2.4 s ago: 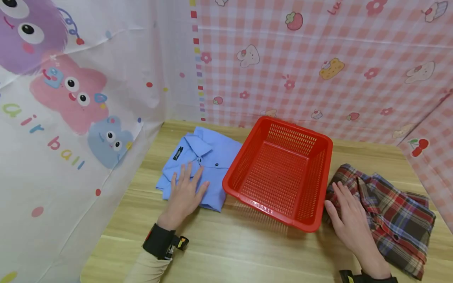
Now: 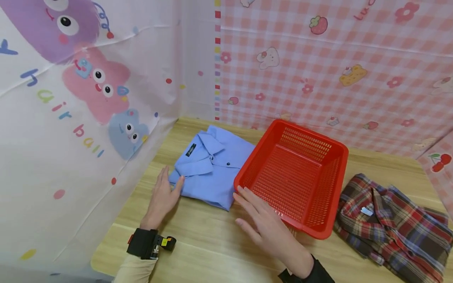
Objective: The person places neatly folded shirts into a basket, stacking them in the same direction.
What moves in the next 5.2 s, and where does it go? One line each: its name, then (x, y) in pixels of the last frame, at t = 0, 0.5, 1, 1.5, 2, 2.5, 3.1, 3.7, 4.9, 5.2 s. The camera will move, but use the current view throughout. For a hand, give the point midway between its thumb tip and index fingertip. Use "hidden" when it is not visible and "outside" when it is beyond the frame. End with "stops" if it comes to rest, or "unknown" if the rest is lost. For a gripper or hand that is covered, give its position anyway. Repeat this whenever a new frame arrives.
folded light blue shirt: (217, 165) (217, 165) (217, 165) (217, 165) (217, 165) (217, 169) (213, 176) (212, 180) (210, 191) (209, 191)
left hand: (176, 169) (173, 168) (174, 168) (173, 167) (172, 166) (171, 169) (176, 175) (177, 171) (182, 178) (182, 178)
right hand: (233, 205) (224, 204) (226, 199) (228, 196) (228, 191) (231, 190) (229, 202) (233, 190) (236, 191) (236, 192)

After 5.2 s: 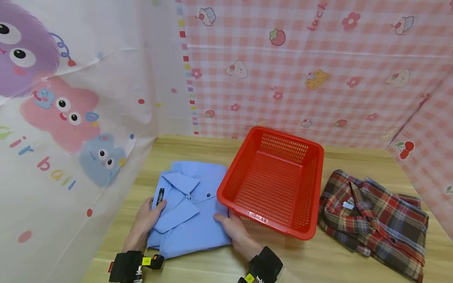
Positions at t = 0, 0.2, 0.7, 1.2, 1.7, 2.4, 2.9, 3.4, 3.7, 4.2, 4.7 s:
folded light blue shirt: (193, 206) (193, 206) (192, 206) (187, 206) (181, 205) (175, 204) (175, 198) (181, 192) (186, 190) (194, 187) (201, 185)
left hand: (164, 196) (163, 197) (162, 195) (156, 194) (147, 193) (140, 192) (139, 187) (143, 181) (150, 179) (158, 175) (166, 172)
right hand: (221, 203) (221, 203) (221, 203) (213, 204) (206, 204) (200, 201) (202, 199) (209, 195) (214, 193) (222, 190) (229, 189)

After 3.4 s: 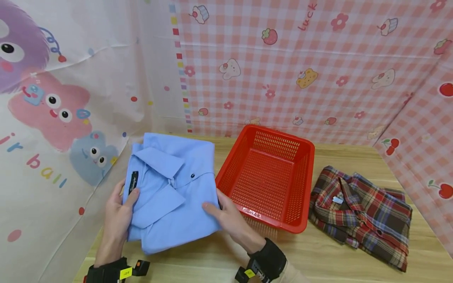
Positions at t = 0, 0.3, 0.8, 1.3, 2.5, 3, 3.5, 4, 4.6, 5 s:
folded light blue shirt: (175, 189) (181, 187) (189, 184) (196, 182) (213, 177) (223, 175) (230, 173) (240, 172) (250, 171) (257, 171)
left hand: (137, 179) (143, 176) (152, 172) (159, 170) (177, 163) (188, 161) (196, 157) (206, 154) (217, 154) (225, 152)
right hand: (203, 191) (208, 189) (216, 187) (223, 185) (238, 183) (247, 181) (254, 180) (261, 181) (271, 180) (277, 180)

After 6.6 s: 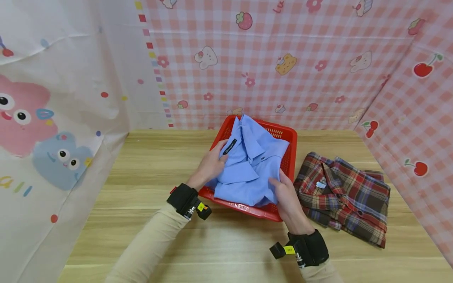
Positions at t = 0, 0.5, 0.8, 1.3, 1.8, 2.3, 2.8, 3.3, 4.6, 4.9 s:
left hand: (227, 146) (227, 153) (227, 154) (231, 156) (235, 167) (232, 174) (228, 176) (227, 178) (256, 179) (262, 181)
right hand: (270, 169) (270, 168) (272, 168) (275, 167) (276, 170) (274, 173) (273, 179) (273, 180) (301, 177) (307, 178)

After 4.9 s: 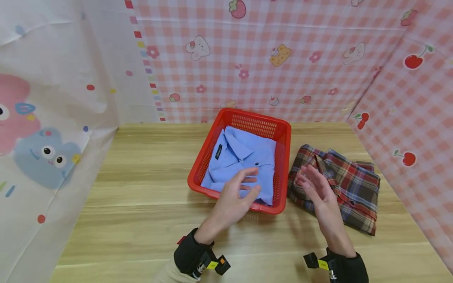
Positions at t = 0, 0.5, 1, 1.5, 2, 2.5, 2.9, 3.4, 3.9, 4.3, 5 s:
left hand: (258, 176) (269, 182) (279, 187) (295, 196) (302, 198) (308, 202) (312, 205) (317, 208) (319, 212) (317, 212) (308, 204)
right hand: (302, 172) (312, 174) (323, 177) (332, 181) (336, 184) (344, 186) (348, 187) (355, 188) (358, 191) (358, 194) (362, 197)

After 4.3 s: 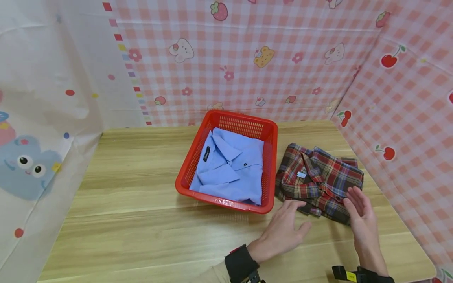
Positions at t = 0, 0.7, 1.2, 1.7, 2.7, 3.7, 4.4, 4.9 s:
left hand: (304, 210) (296, 202) (291, 197) (286, 191) (277, 182) (278, 181) (282, 179) (284, 177)
right hand: (343, 189) (346, 193) (350, 196) (356, 198) (356, 201) (347, 200) stops

